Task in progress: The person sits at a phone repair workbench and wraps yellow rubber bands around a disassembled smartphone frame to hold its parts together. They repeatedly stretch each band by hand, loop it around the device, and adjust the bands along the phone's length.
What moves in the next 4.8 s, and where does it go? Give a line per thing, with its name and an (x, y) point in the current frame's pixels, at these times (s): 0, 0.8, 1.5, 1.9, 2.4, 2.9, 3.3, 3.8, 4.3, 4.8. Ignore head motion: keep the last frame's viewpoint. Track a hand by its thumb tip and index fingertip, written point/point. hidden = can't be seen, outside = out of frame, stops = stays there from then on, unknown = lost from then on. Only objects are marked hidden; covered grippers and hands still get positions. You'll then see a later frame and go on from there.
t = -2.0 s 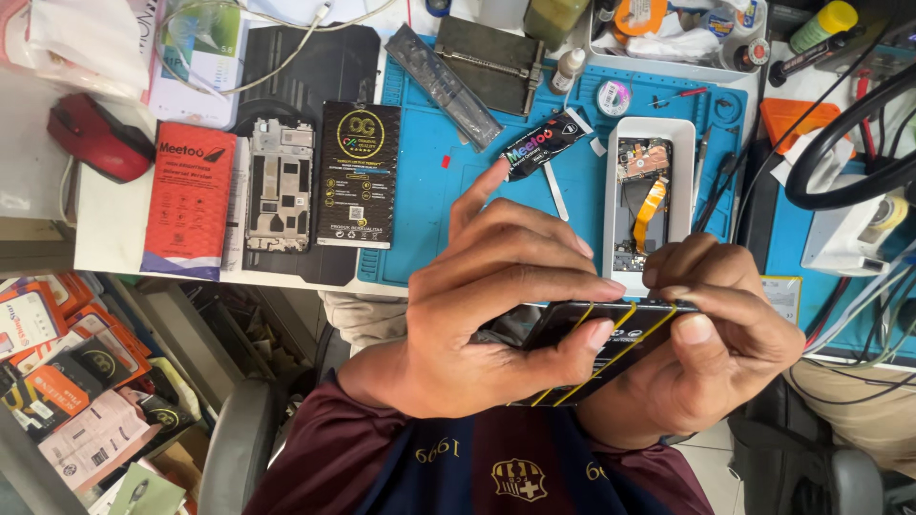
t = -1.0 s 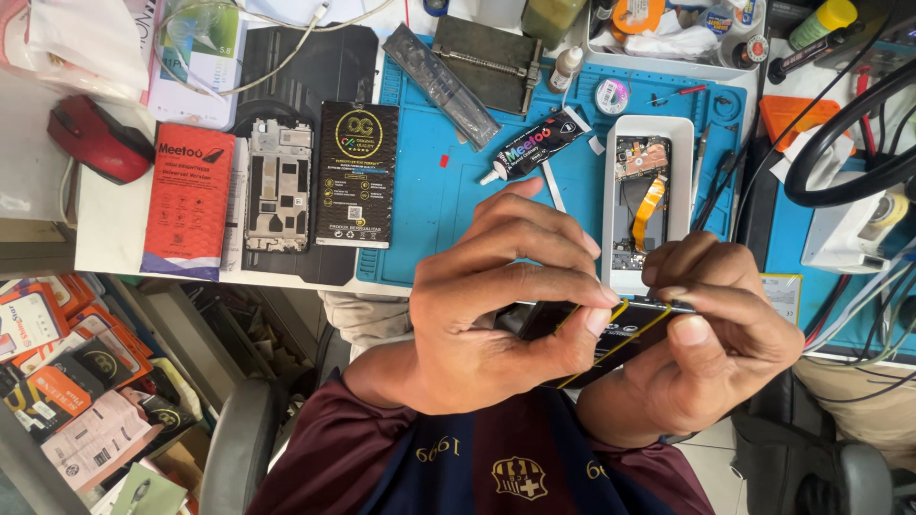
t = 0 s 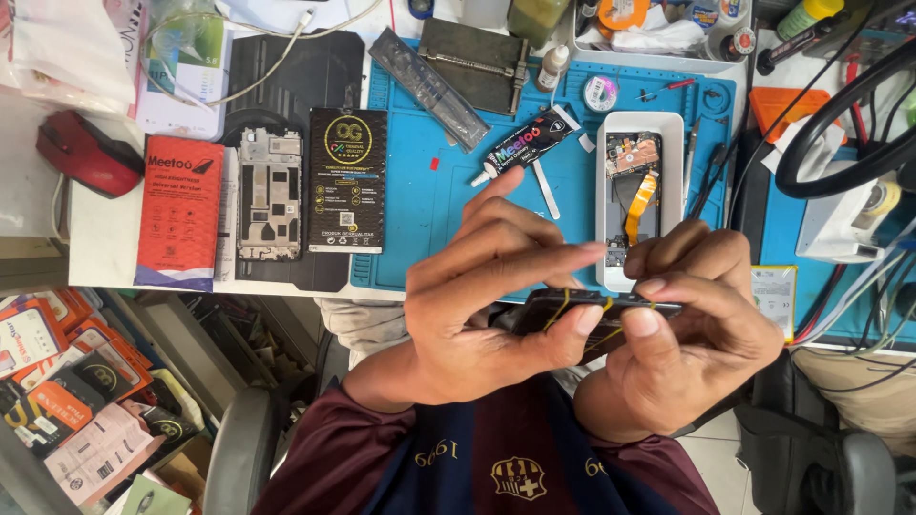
smartphone with black and gold cover: (604, 318) (577, 323) (617, 194) (622, 200) (630, 212) (609, 206) (596, 186) (628, 199) (629, 238) (631, 288)
left hand: (590, 308)/(583, 258) (572, 281)/(564, 267) (564, 363)/(531, 252) (591, 366)/(527, 305) (589, 376)/(522, 295) (597, 403)/(500, 300) (601, 312)/(509, 307) (562, 321)/(510, 326) (596, 378)/(502, 232) (607, 377)/(560, 339)
right hand: (630, 310)/(650, 282) (630, 297)/(649, 253) (741, 114)/(716, 92) (736, 121)/(700, 134) (763, 144)/(716, 147) (741, 149)/(680, 146) (642, 284)/(640, 196) (615, 366)/(662, 250) (574, 361)/(638, 350) (586, 370)/(612, 377)

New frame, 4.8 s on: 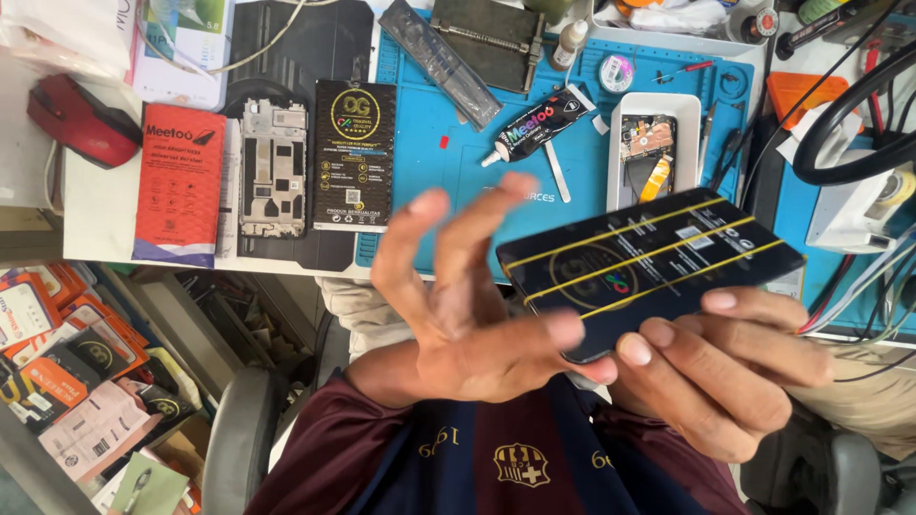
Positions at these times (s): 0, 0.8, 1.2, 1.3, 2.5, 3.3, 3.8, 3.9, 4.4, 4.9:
smartphone with black and gold cover: (651, 269) (682, 272) (680, 268) (678, 257) (668, 260) (698, 271) (703, 255) (705, 254) (713, 256) (697, 251)
left hand: (623, 360)/(579, 320) (593, 375)/(566, 402) (608, 389)/(572, 401) (613, 387)/(576, 388) (593, 388)/(566, 324) (601, 393)/(600, 336) (575, 357)/(539, 342) (575, 353)/(537, 340) (579, 346)/(548, 342) (577, 335)/(551, 332)
right hand: (601, 353)/(628, 360) (601, 396)/(630, 390) (600, 406)/(638, 397) (595, 409)/(628, 395) (627, 387)/(639, 391) (600, 388)/(608, 392) (579, 376)/(595, 373) (578, 374)/(596, 372) (581, 375)/(594, 372) (582, 374)/(589, 362)

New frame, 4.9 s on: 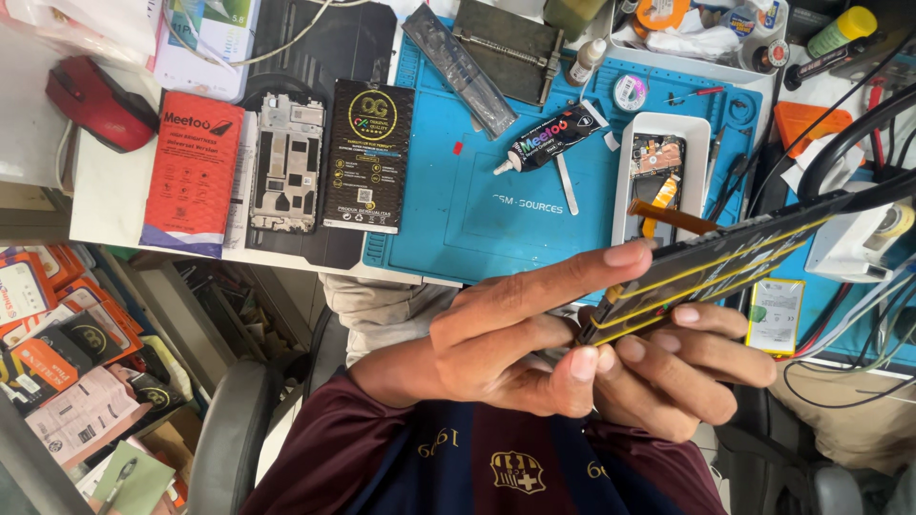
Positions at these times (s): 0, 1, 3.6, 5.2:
smartphone with black and gold cover: (708, 269) (597, 252) (453, 163) (482, 173)
left hand: (588, 344)/(561, 341) (555, 211)/(502, 224) (422, 116)/(492, 146) (475, 124)/(531, 153)
right hand: (587, 384)/(595, 373) (628, 213)/(645, 182) outside outside

